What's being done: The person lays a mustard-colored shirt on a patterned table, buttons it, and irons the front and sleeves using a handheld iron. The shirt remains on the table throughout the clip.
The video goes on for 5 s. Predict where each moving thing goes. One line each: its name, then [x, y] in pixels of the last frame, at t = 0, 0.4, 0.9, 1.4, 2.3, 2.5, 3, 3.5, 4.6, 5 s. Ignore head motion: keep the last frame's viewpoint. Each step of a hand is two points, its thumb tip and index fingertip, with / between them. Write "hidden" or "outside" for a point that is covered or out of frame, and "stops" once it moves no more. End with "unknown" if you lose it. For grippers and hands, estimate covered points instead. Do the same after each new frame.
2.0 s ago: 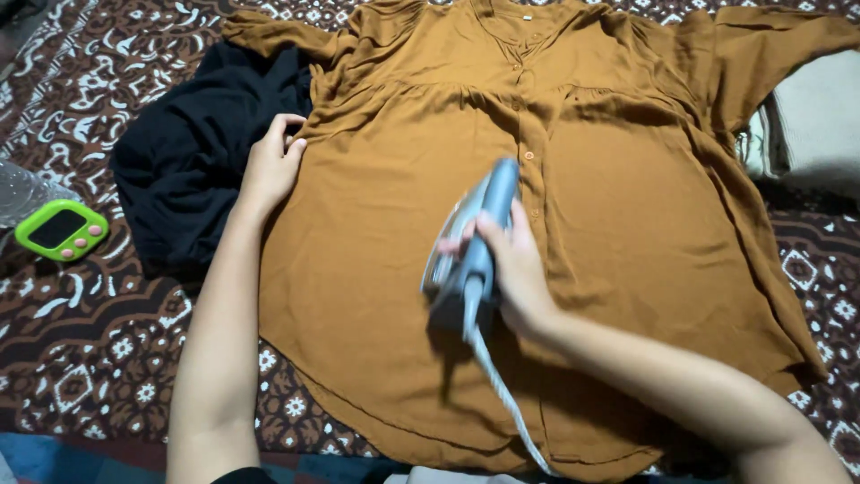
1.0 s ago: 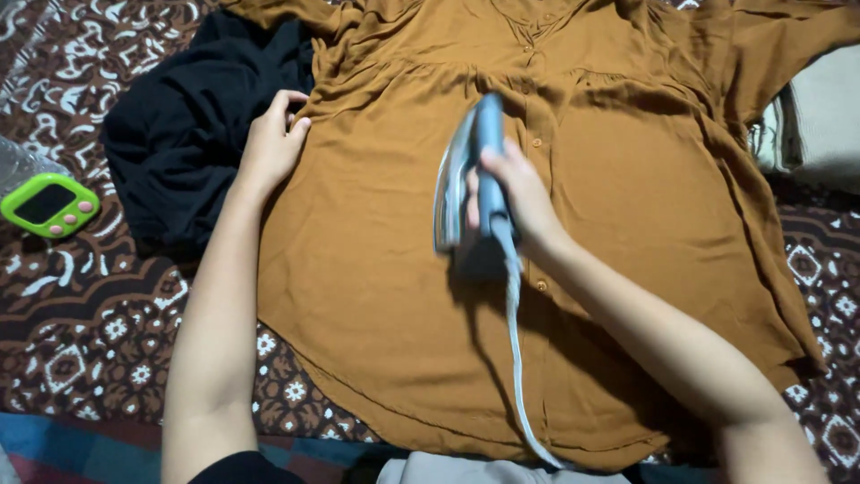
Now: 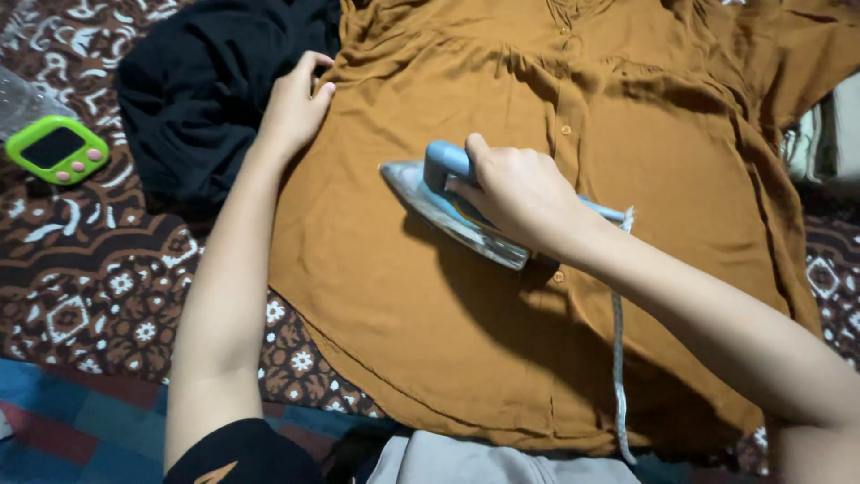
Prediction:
light blue clothes iron: [464, 208] [433, 343] [465, 178] [447, 283] [444, 159] [456, 152] [445, 216] [449, 252] [675, 150] [660, 213]
mustard button-up shirt: [551, 202] [549, 192] [551, 197] [558, 199] [551, 207] [550, 206] [548, 200] [551, 203] [532, 195] [528, 198]
left hand: [330, 86]/[332, 68] [329, 86]/[332, 69] [331, 85]/[332, 69] [331, 85]/[333, 68] [330, 86]/[332, 63] [332, 86]/[333, 63] [328, 86]/[330, 69] [329, 85]/[331, 67] [568, 439]/[575, 426] [565, 442]/[564, 442]
right hand: [458, 188]/[481, 174] [457, 334]/[437, 321] [482, 144]/[486, 137] [468, 258]/[452, 250] [451, 130]/[453, 111] [456, 129]/[464, 110] [452, 178]/[450, 169] [462, 236]/[456, 216] [682, 124]/[714, 108] [685, 202]/[682, 178]

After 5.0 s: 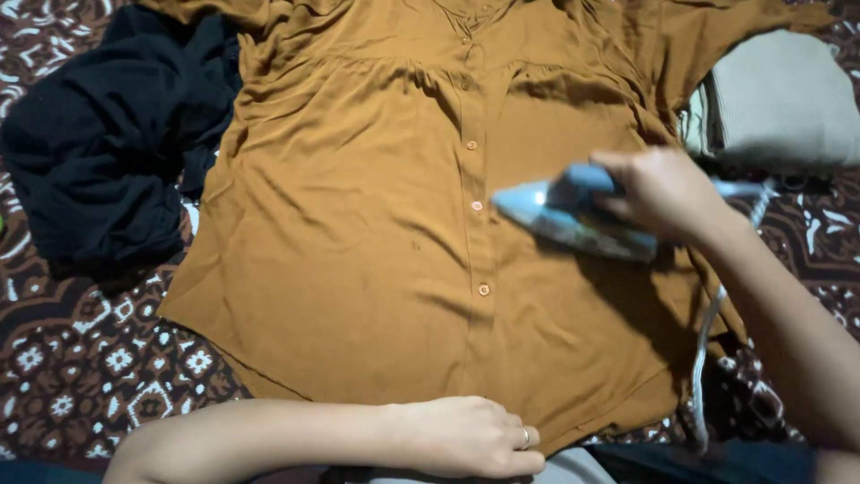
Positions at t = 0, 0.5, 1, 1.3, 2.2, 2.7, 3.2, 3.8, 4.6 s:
light blue clothes iron: [585, 215] [592, 283] [591, 189] [606, 323] [610, 287] [620, 326] [607, 135] [603, 158] [598, 149]
mustard button-up shirt: [464, 215] [464, 221] [473, 225] [470, 223] [462, 221] [470, 226] [470, 222] [476, 201] [445, 189]
left hand: [519, 459]/[517, 459] [516, 476]/[524, 476] [499, 452]/[500, 447] [505, 462]/[502, 454] [514, 454]/[512, 461] [543, 439]/[547, 404] [522, 467]/[563, 390] [455, 104]/[454, 46] outside
right hand: [604, 202]/[598, 180] [617, 251]/[631, 256] [620, 175]/[613, 171] [650, 338]/[617, 308] [648, 284]/[623, 269] [651, 297]/[657, 307] [627, 113]/[627, 98] [635, 140]/[640, 115] [630, 142]/[643, 118]

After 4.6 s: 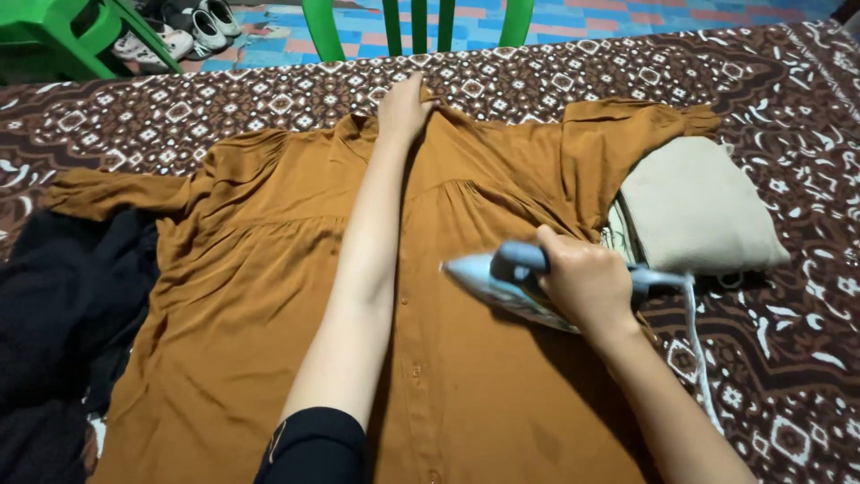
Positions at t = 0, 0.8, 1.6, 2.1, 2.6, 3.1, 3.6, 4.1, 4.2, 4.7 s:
light blue clothes iron: [521, 285] [505, 232] [517, 259] [556, 439] [532, 336] [541, 430] [537, 397] outside [562, 454] outside
mustard button-up shirt: [396, 309] [409, 338] [409, 338] [421, 334] [421, 337] stops
left hand: [436, 105]/[420, 87] [309, 206]/[283, 173] [195, 354]/[140, 346] [135, 331]/[140, 333] [141, 351]/[131, 362] stops
right hand: [551, 273]/[555, 254] [535, 195]/[527, 185] [538, 230]/[544, 220] [581, 404]/[565, 393] [542, 317]/[518, 307] [557, 387]/[574, 396] [562, 378]/[536, 365] [603, 470]/[598, 479] [583, 410]/[589, 419] outside

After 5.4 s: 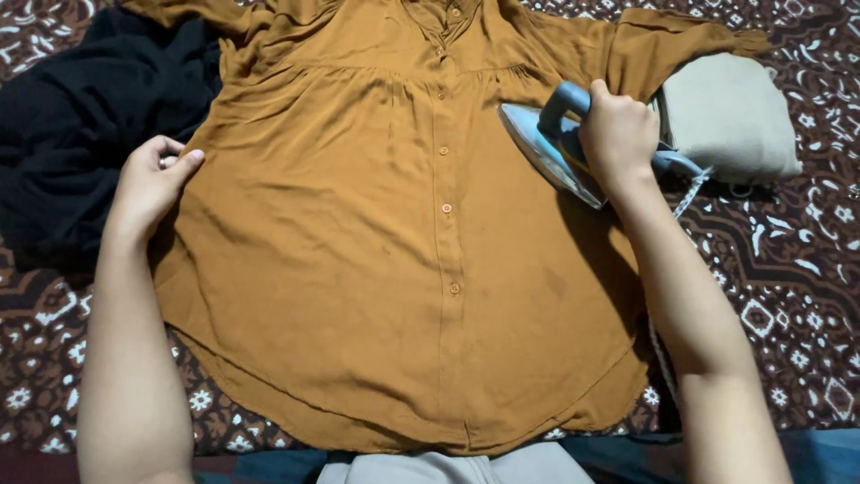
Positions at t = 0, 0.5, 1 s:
light blue clothes iron: [564, 148] [586, 346] [556, 165]
right hand: [597, 127]/[598, 111] [635, 354]/[599, 334] [587, 146]/[586, 133]

